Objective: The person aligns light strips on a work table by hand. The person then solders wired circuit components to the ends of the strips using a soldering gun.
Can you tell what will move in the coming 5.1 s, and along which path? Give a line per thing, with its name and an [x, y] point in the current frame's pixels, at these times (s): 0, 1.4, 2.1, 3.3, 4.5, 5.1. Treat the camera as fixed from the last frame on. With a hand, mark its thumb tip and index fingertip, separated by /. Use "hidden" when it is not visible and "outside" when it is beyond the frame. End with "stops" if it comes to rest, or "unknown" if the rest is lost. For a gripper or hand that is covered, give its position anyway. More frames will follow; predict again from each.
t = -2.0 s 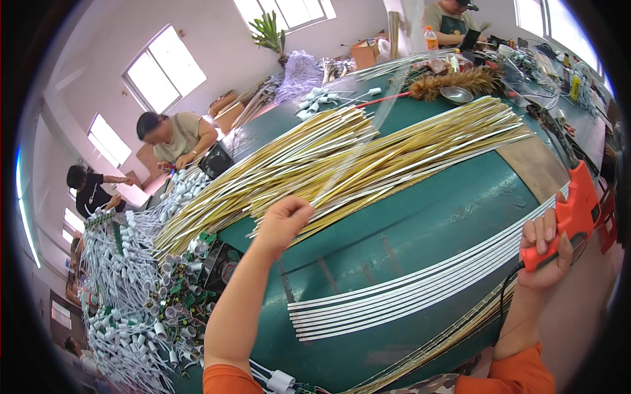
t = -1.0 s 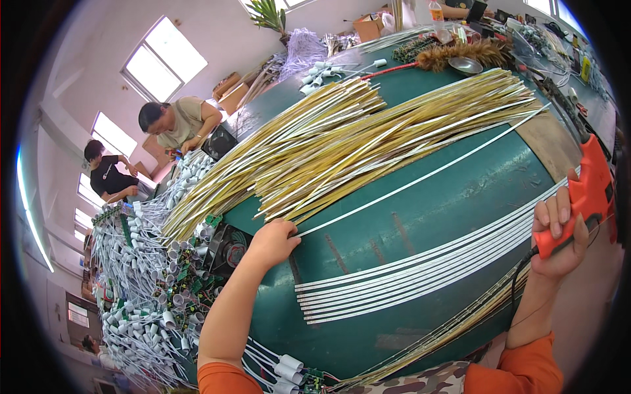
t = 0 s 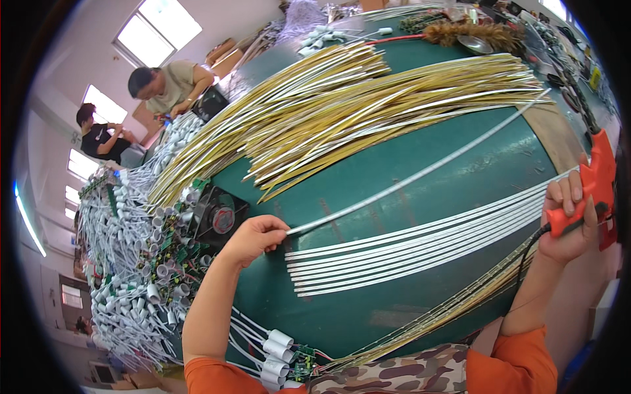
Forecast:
white light strip: [424, 172] [412, 74] [341, 34] [437, 186] [439, 203] [438, 204]
left hand: [284, 234]/[288, 232] [254, 173]/[255, 179] [248, 192]/[253, 197] [283, 229]/[284, 231] [290, 247]/[276, 239] [260, 189]/[257, 190]

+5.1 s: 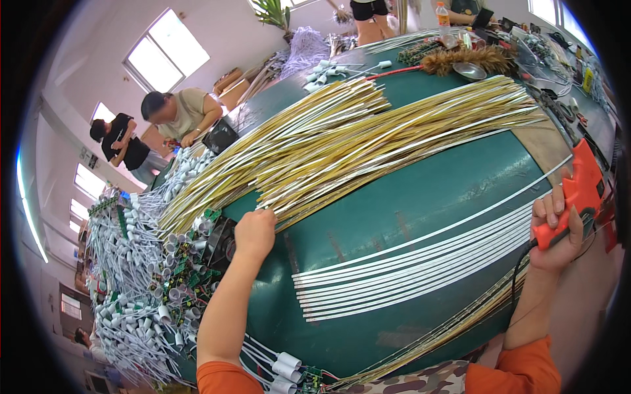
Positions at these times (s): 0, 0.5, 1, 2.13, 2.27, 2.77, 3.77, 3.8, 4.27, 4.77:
white light strip: hidden [454, 158] [447, 211] [440, 224] stops
left hand: [274, 219]/[271, 219] [298, 236]/[296, 242] [302, 258]/[299, 260] [302, 269]/[293, 268] [299, 266]/[290, 260] [275, 232]/[272, 232] [299, 260]/[301, 259] [300, 260]/[300, 260] [300, 258]/[291, 256] [275, 192]/[272, 187]

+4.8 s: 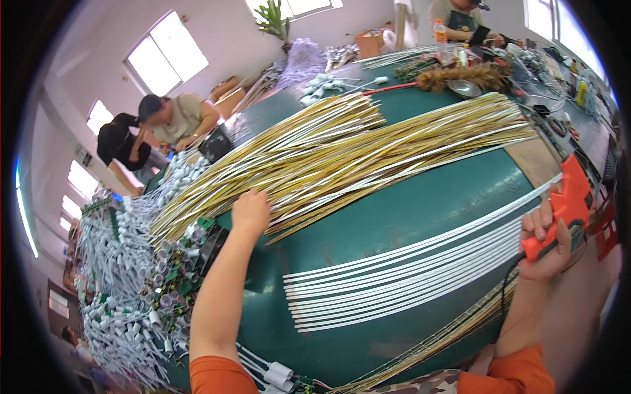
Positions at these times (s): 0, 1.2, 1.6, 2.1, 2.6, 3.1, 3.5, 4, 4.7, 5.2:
orange soldering gun: [570, 199] [592, 213] [590, 213] [582, 204] [573, 205] [575, 201] [564, 198] [583, 207] [585, 208] [573, 205]
white light strip: hidden outside [434, 155] [429, 234] stops
white light strip: hidden hidden hidden hidden hidden hidden [383, 155] outside [427, 224] [420, 225]
left hand: [265, 206]/[262, 201] [98, 156]/[103, 158] [284, 223]/[280, 228] [301, 260]/[296, 266] [283, 267]/[281, 268] [277, 234]/[269, 232] [257, 204]/[253, 205] [179, 194]/[190, 195] [305, 260]/[303, 262] [281, 259]/[280, 263]
right hand: [561, 221]/[550, 183] [584, 237]/[582, 194] [580, 238]/[576, 194] [576, 228]/[566, 183] [570, 224]/[562, 182] [567, 223]/[559, 184] [555, 220]/[542, 183] [574, 233]/[567, 188] [580, 236]/[570, 186] [569, 227]/[561, 184]

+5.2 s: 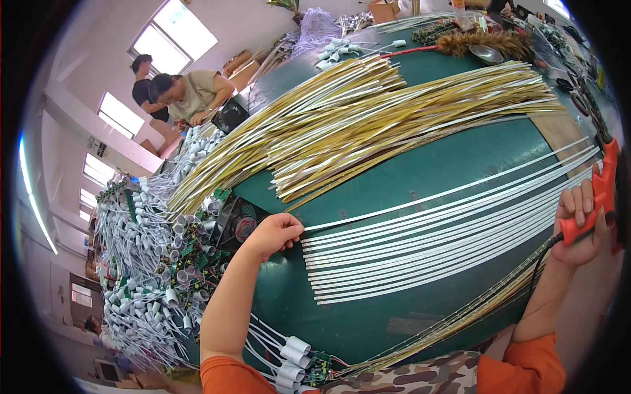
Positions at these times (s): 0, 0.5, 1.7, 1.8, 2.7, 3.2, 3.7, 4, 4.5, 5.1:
white light strip: hidden hidden [388, 45] [419, 82] [447, 192] stops
white light strip: hidden hidden hidden hidden hidden hidden hidden [428, 119] [449, 104] [465, 147]
left hand: [301, 227]/[300, 231] [309, 235]/[301, 236] [256, 188]/[264, 181] [289, 199]/[292, 199] [307, 234]/[309, 234] [304, 214]/[297, 213] [298, 190]/[296, 190] [295, 183]/[294, 183] [284, 190]/[284, 200] [302, 206]/[299, 214]

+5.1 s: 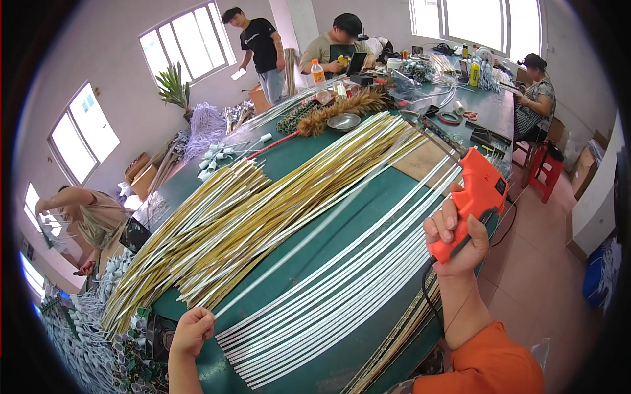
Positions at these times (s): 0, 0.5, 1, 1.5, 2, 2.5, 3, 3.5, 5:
orange soldering gun: [478, 190] [469, 188] [458, 191] [457, 190] [459, 188] [459, 191] [453, 189] [459, 189] [469, 188]
white light strip: [320, 227] [334, 259] [329, 255] [327, 253] [327, 255] stops
white light strip: hidden hidden hidden hidden hidden hidden hidden [303, 220] [320, 238]
left hand: [208, 313]/[208, 320] [226, 321]/[225, 326] [214, 326]/[217, 327] [222, 330]/[217, 330] [222, 331]/[212, 332] [207, 296]/[204, 296] [211, 290]/[208, 291] [202, 275]/[199, 279] [225, 309]/[224, 309]
right hand: [475, 217]/[452, 183] [469, 212]/[447, 176] [457, 211]/[440, 181] [454, 209]/[438, 179] [453, 212]/[437, 180] [456, 212]/[436, 182] [452, 213]/[430, 183] [459, 214]/[434, 183] [466, 216]/[443, 184]

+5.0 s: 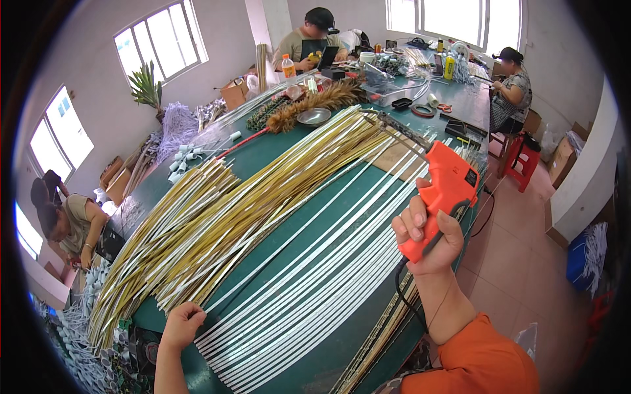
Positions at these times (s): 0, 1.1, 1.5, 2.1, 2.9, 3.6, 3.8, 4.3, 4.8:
orange soldering gun: [449, 184] [439, 196] [434, 189] [433, 188] [431, 190] [436, 185] [424, 185] [432, 187] [431, 186]
white light strip: [294, 237] [288, 258] [283, 257] [292, 256] [296, 260] stops
white light strip: hidden [259, 236] [259, 236] [259, 236] [256, 241] [290, 239] [285, 256] stops
left hand: [203, 316]/[202, 317] [198, 335]/[197, 336] [188, 340]/[189, 341] [196, 336]/[195, 334] [184, 339]/[180, 341] [182, 337]/[184, 333] [183, 339]/[185, 339] [194, 334]/[190, 333] [195, 332]/[188, 331]
right hand: [446, 214]/[419, 180] [440, 207]/[423, 170] [438, 206]/[417, 171] [435, 207]/[417, 173] [434, 213]/[413, 177] [435, 209]/[409, 178] [432, 209]/[404, 181] [431, 208]/[411, 174] [432, 207]/[409, 175]

